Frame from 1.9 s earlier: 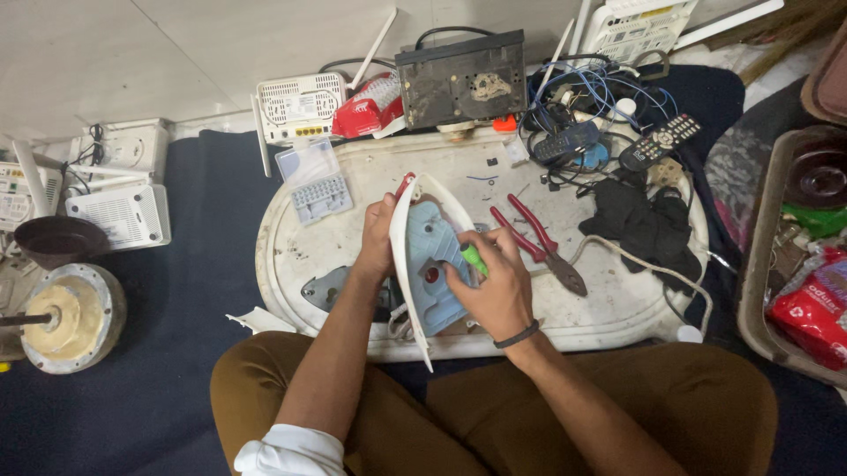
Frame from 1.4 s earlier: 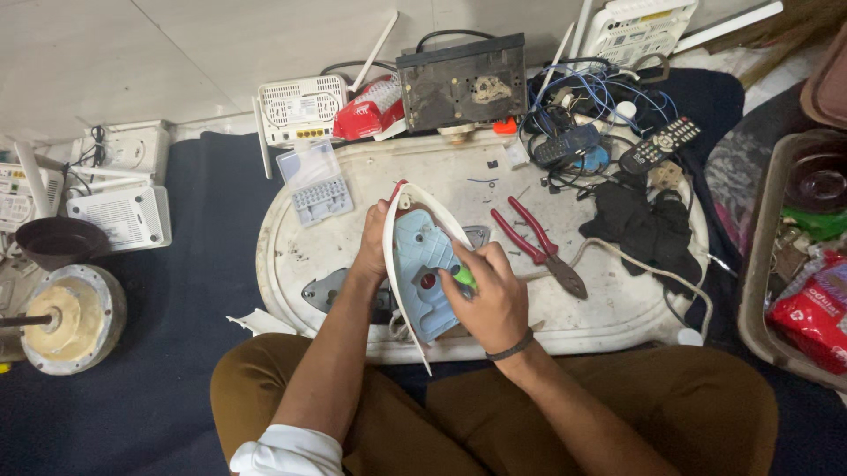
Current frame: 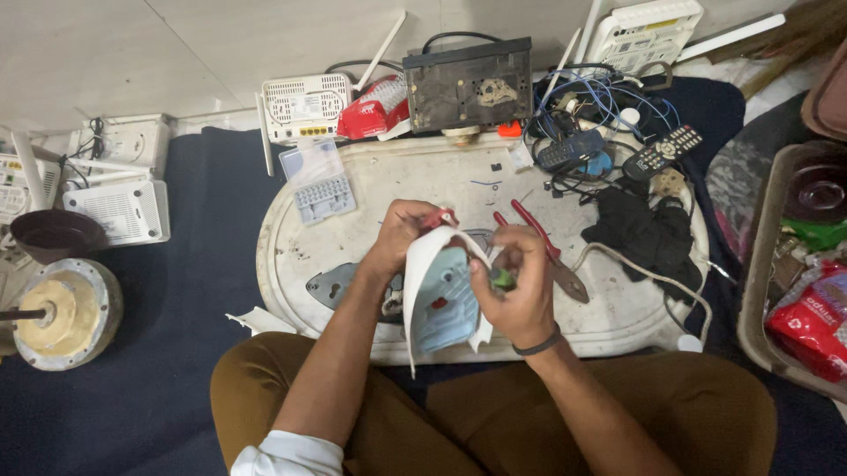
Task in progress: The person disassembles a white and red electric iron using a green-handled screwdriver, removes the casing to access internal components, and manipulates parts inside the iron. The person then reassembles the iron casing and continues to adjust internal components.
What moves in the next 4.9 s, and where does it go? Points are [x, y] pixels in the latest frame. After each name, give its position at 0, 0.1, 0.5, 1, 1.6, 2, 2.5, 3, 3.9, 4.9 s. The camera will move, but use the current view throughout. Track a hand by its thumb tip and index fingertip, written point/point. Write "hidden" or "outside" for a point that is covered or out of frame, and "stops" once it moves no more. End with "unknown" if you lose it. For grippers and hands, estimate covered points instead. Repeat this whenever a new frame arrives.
white and red electric iron casing: [443, 291] [450, 290] [470, 268] [464, 267] [463, 266] [463, 267] [461, 267] [478, 263] [485, 253] [476, 244]
green-handled screwdriver: [500, 278] [504, 281] [526, 262] [527, 255] [508, 258] [513, 259] [517, 256] [545, 246] [554, 232] [574, 246]
left hand: [444, 228]/[450, 226] [428, 225]/[457, 226] [459, 264]/[485, 186] [454, 253]/[487, 191] [449, 250]/[468, 208] [456, 249]/[463, 212] [444, 251]/[453, 212] [466, 224]/[476, 214] [471, 215]/[471, 210] [456, 193]/[445, 204]
right hand: [475, 262]/[497, 238] [484, 263]/[479, 239] [518, 236]/[525, 209] [505, 236]/[514, 212] [504, 240]/[505, 207] [497, 240]/[503, 209] [489, 247]/[492, 213] [518, 240]/[509, 233] [529, 240]/[545, 182] [600, 220]/[575, 208]

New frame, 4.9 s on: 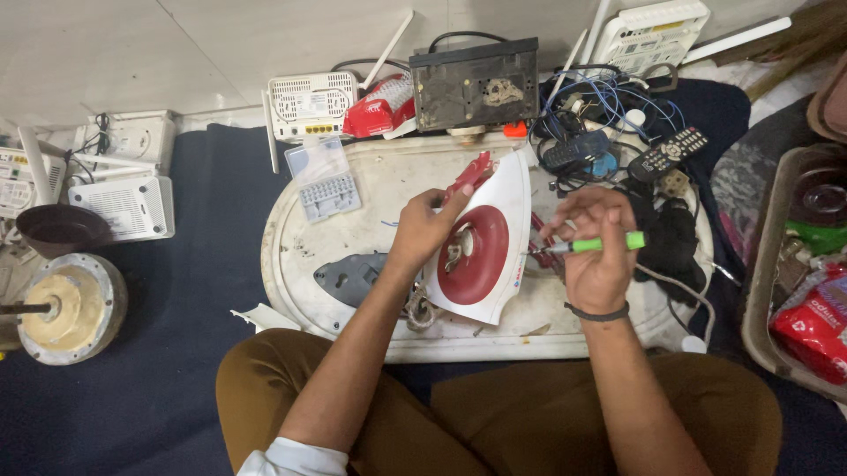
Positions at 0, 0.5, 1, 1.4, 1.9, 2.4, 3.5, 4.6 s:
green-handled screwdriver: [586, 245] [532, 244] [530, 249] [539, 244] [541, 244] [537, 250] [546, 242] [554, 236]
left hand: [466, 191]/[453, 202] [476, 228]/[469, 245] [484, 233]/[471, 243] [481, 231]/[474, 235] [479, 232]/[475, 237] [501, 229]/[478, 232] [487, 220]/[471, 235] [489, 238]/[464, 233]
right hand: [613, 219]/[587, 206] [531, 223]/[520, 233] [527, 222]/[519, 233] [545, 220]/[522, 237] [552, 222]/[527, 239] [524, 220]/[524, 237] [564, 220]/[533, 239] [580, 216]/[548, 229]

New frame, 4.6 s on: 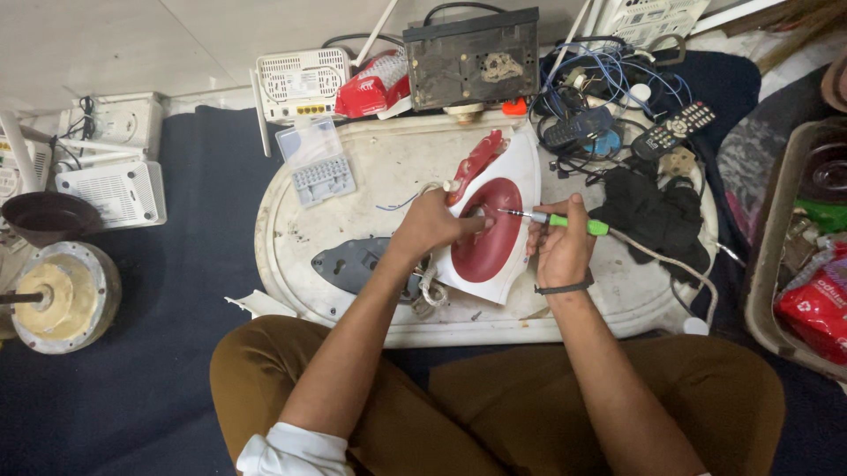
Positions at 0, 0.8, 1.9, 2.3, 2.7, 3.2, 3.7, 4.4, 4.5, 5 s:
white and red electric iron casing: [492, 216] [490, 216] [482, 216] [453, 204] [444, 206] [448, 204] [445, 201] [430, 217] [430, 217] [439, 209]
green-handled screwdriver: [553, 219] [551, 219] [573, 211] [579, 212] [563, 231] [487, 251] [476, 246] [475, 266] stops
left hand: [486, 222]/[460, 218] [483, 208]/[459, 227] [471, 208]/[458, 220] [416, 214]/[451, 200] [411, 205]/[436, 187] [417, 202]/[450, 196] [414, 204]/[444, 204] [396, 191]/[439, 172] [395, 189]/[439, 168] [409, 202]/[436, 198]
right hand: [580, 198]/[547, 212] [579, 198]/[543, 212] [607, 196]/[566, 203] [621, 198]/[571, 199] [576, 217]/[556, 215] [467, 253]/[481, 236] [466, 248]/[472, 229] [470, 265]/[476, 255] stops

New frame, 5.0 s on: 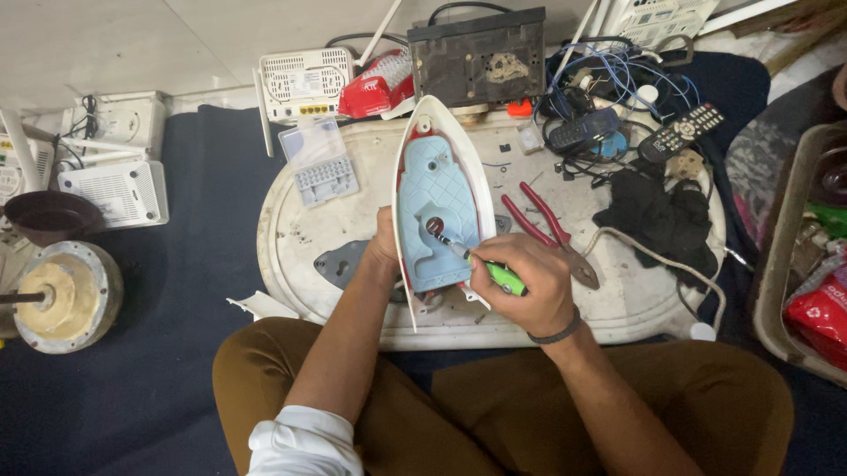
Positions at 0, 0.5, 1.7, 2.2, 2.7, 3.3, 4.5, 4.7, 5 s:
white and red electric iron casing: [441, 209] [442, 207] [445, 219] [445, 220] [449, 207] [427, 181] [409, 177] stops
green-handled screwdriver: [482, 264] [484, 263] [483, 261] [482, 262] [500, 244] [520, 229] [483, 247] [484, 246] [496, 239]
left hand: [411, 202]/[438, 199] [413, 206]/[438, 199] [416, 205]/[443, 191] [418, 202]/[446, 191] [424, 207]/[438, 182] [403, 182]/[449, 193] [386, 181]/[417, 173] stops
right hand: [476, 262]/[480, 251] [478, 258]/[482, 249] [467, 252]/[472, 247] [464, 253]/[471, 248] [487, 234]/[496, 234] [517, 216]/[516, 228] [472, 248]/[476, 232] [472, 247]/[477, 231] [484, 239]/[487, 224]

